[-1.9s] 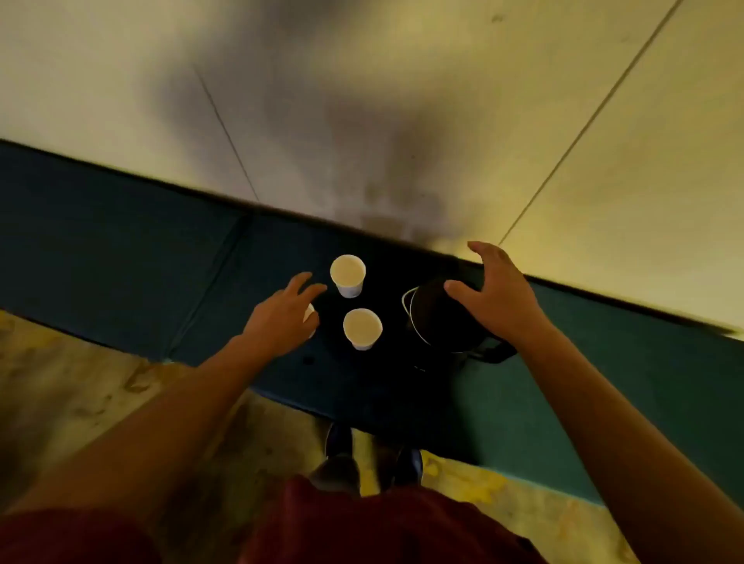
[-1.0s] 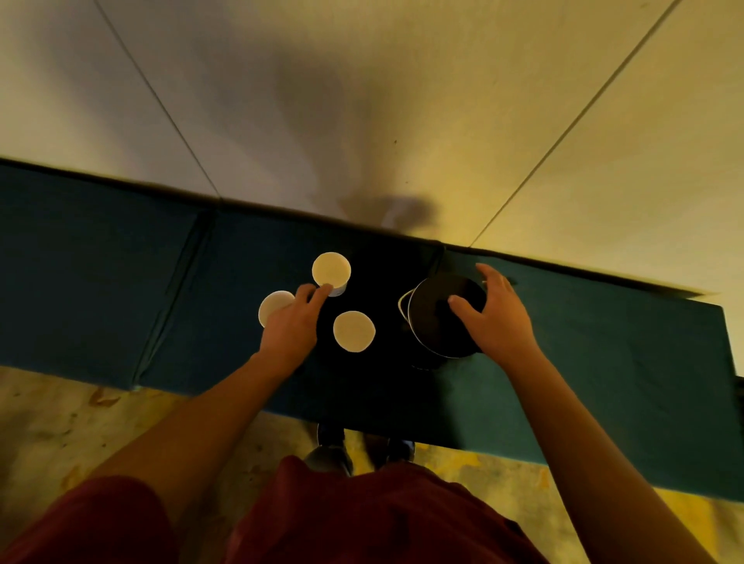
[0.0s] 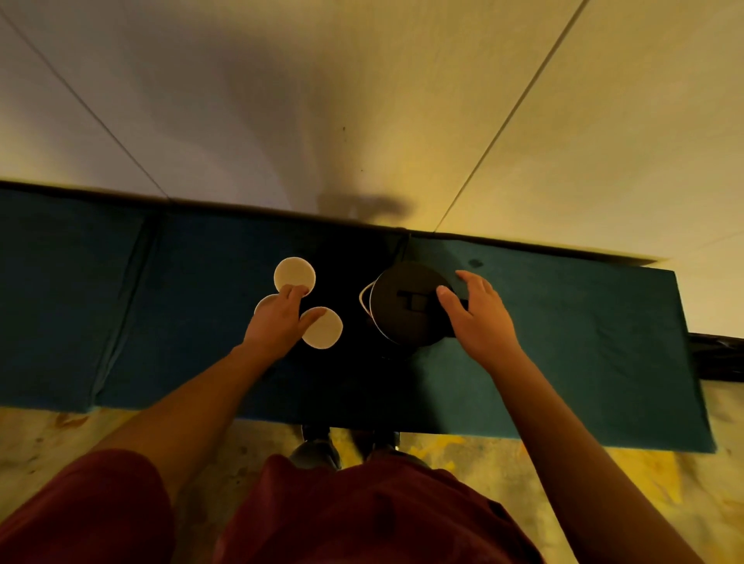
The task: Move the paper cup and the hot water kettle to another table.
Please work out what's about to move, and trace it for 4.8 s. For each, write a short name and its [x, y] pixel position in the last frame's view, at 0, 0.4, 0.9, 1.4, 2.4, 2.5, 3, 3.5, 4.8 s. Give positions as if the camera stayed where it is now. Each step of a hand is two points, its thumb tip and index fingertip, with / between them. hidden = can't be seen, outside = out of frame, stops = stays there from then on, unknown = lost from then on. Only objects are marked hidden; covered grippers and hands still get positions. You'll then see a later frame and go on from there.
black electric kettle: [408, 307] [408, 307] [411, 311] [415, 309] outside outside outside outside outside
white paper cup: [294, 277] [297, 279] [308, 280] [297, 303] outside outside outside outside outside
white paper cup: [321, 328] [309, 319] [318, 319] [326, 338] outside outside outside outside outside
white paper cup: [267, 309] [261, 304] [270, 302] [273, 350] outside outside outside outside outside
left hand: [319, 312]/[304, 289] [296, 313]/[301, 296] [306, 299]/[307, 300] [301, 322]/[299, 313] outside outside outside outside outside
right hand: [441, 288]/[459, 271] [430, 328]/[443, 291] [442, 355]/[452, 360] [452, 334]/[469, 342] outside outside outside outside unknown

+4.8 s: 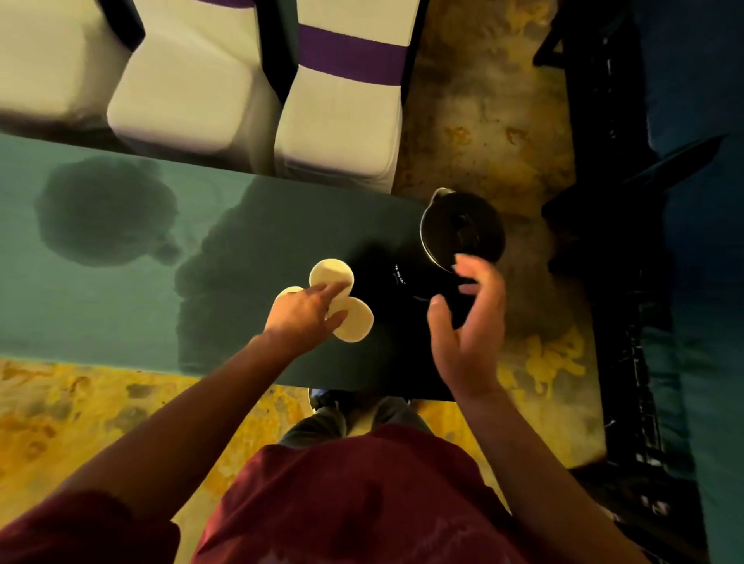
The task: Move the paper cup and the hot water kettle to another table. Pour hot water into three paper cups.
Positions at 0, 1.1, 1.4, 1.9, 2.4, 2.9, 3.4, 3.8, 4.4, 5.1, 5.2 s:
black electric kettle: [451, 245] [451, 245] [451, 245] [451, 245] [460, 249] [481, 286] [467, 364] [463, 367] [455, 372] stops
white paper cup: [331, 278] [346, 282] stops
white paper cup: [350, 319] [372, 337] [373, 341] [377, 346] stops
white paper cup: [292, 301] [304, 326] [310, 336] stops
left hand: [344, 311]/[346, 276] [287, 321]/[287, 311] [295, 321]/[284, 303] [319, 350]/[309, 374] [362, 352]/[364, 376] [367, 349]/[369, 367] [370, 353]/[369, 372] [369, 357]/[367, 374] stops
right hand: [439, 296]/[461, 263] [393, 332]/[395, 337] [387, 332]/[399, 321] [509, 289]/[536, 266] [486, 277]/[468, 294] [521, 286]/[529, 314] [504, 360]/[527, 385] [493, 360]/[517, 387] [478, 361]/[504, 390] [473, 359]/[498, 386] [471, 360]/[497, 386]

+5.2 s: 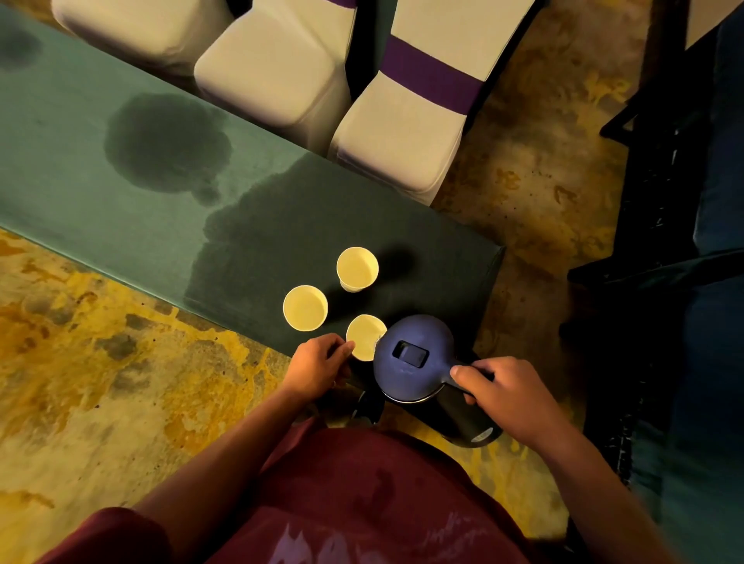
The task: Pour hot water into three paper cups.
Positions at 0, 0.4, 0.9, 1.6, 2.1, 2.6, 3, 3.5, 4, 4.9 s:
black electric kettle: [432, 376] [433, 376] [435, 377] [457, 309] [449, 280] [436, 275] [430, 270] [422, 265] stops
left hand: [353, 343]/[348, 360] [353, 343]/[348, 360] [350, 343]/[346, 361] [334, 271]/[333, 280] [339, 244]/[323, 219] [343, 250]/[346, 235] [347, 243]/[350, 231] [344, 246]/[348, 236] stops
right hand: [452, 369]/[470, 402] [456, 372]/[473, 402] [468, 377]/[479, 408] [499, 309]/[494, 331] [485, 276]/[484, 307] [465, 268]/[473, 300] [458, 260]/[460, 286] [440, 251]/[447, 281] [429, 247]/[439, 279] [431, 246]/[440, 279]

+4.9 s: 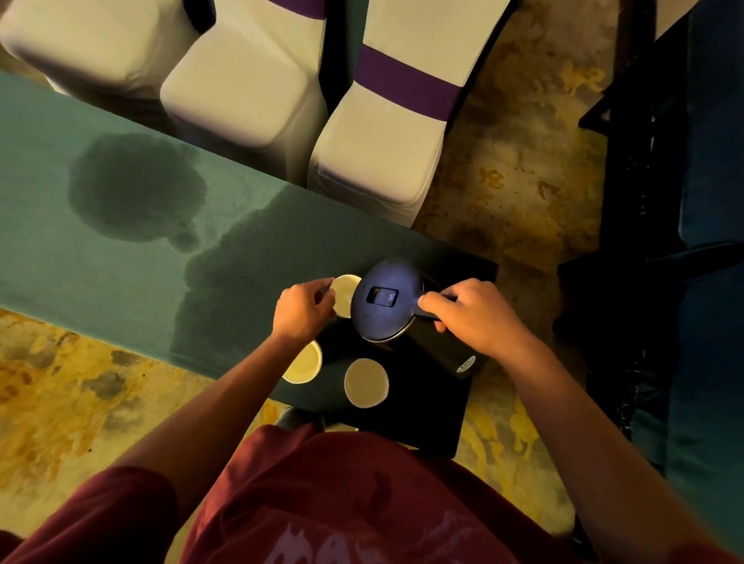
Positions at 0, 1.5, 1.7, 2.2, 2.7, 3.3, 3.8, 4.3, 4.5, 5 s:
black electric kettle: [413, 314] [421, 325] [433, 325] [495, 383] [412, 507] [291, 536] [291, 505] [275, 464] stops
left hand: [329, 290]/[334, 277] [328, 290]/[330, 284] [314, 292]/[317, 286] [292, 321]/[293, 307] [261, 347]/[257, 333] [271, 359]/[267, 338] [279, 352]/[289, 338] [276, 348]/[296, 338] [279, 350]/[299, 338] [284, 349]/[301, 335]
right hand: [425, 296]/[437, 328] [434, 306]/[444, 340] [462, 310]/[469, 346] [554, 386]/[547, 423] [492, 538]/outside [341, 561]/outside [333, 527]/outside [292, 471]/[287, 516] [288, 460]/[282, 503] [285, 441]/[278, 487]

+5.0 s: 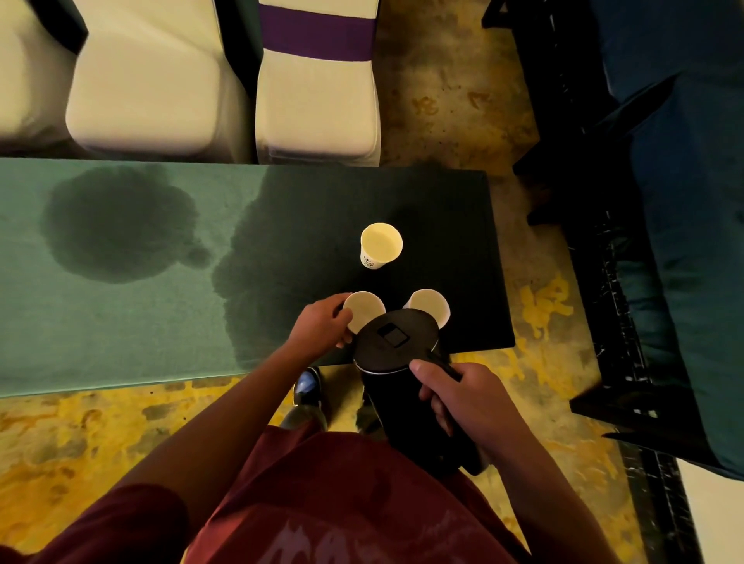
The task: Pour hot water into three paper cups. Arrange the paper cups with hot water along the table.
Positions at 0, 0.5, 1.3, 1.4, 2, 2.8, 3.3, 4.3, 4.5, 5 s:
black electric kettle: [410, 381] [412, 383] [415, 385] [415, 385] [410, 375] [498, 380] [573, 331] [489, 206] [494, 213] [496, 222]
left hand: [349, 309]/[355, 294] [349, 310]/[354, 296] [350, 311]/[352, 298] [349, 311]/[352, 299] [347, 308]/[357, 299] [343, 315]/[345, 297] [342, 308]/[345, 299] [346, 316]/[343, 305] [344, 316]/[346, 309] [321, 325]/[319, 320]
right hand: [414, 362]/[425, 399] [414, 364]/[424, 400] [418, 365]/[427, 402] [418, 366]/[426, 402] [440, 390]/[452, 424] [555, 403]/[556, 447] [649, 338]/[627, 370] [525, 221]/[517, 238] [533, 238]/[527, 251] [569, 249]/[564, 238]

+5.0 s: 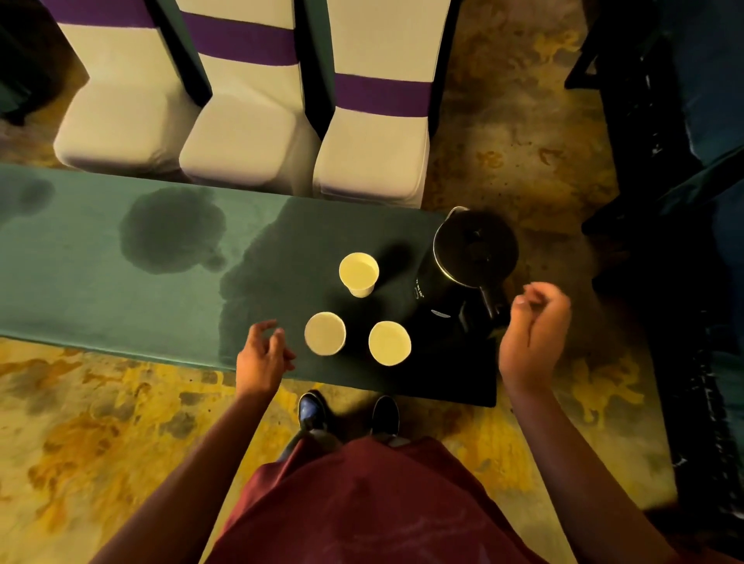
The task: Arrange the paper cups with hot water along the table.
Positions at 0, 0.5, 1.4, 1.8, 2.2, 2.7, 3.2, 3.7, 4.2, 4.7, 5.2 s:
white paper cup: [389, 343] [389, 343] [386, 338] [398, 336] [389, 333] [315, 328] [215, 321] [209, 253] [228, 210] [247, 199] [260, 205]
left hand: [277, 331]/[280, 327] [329, 376]/[345, 388] [356, 343]/[378, 360] [380, 334]/[392, 338] unknown
right hand: [524, 298]/[529, 287] [419, 328]/[416, 309] [401, 325]/[391, 315] [414, 320]/[400, 313] [409, 311]/[390, 302] [333, 302]/[308, 295] [228, 296]/[210, 288] [217, 229]/[206, 228] [239, 191]/[229, 190] [265, 190]/[259, 188] [275, 194]/[273, 194]

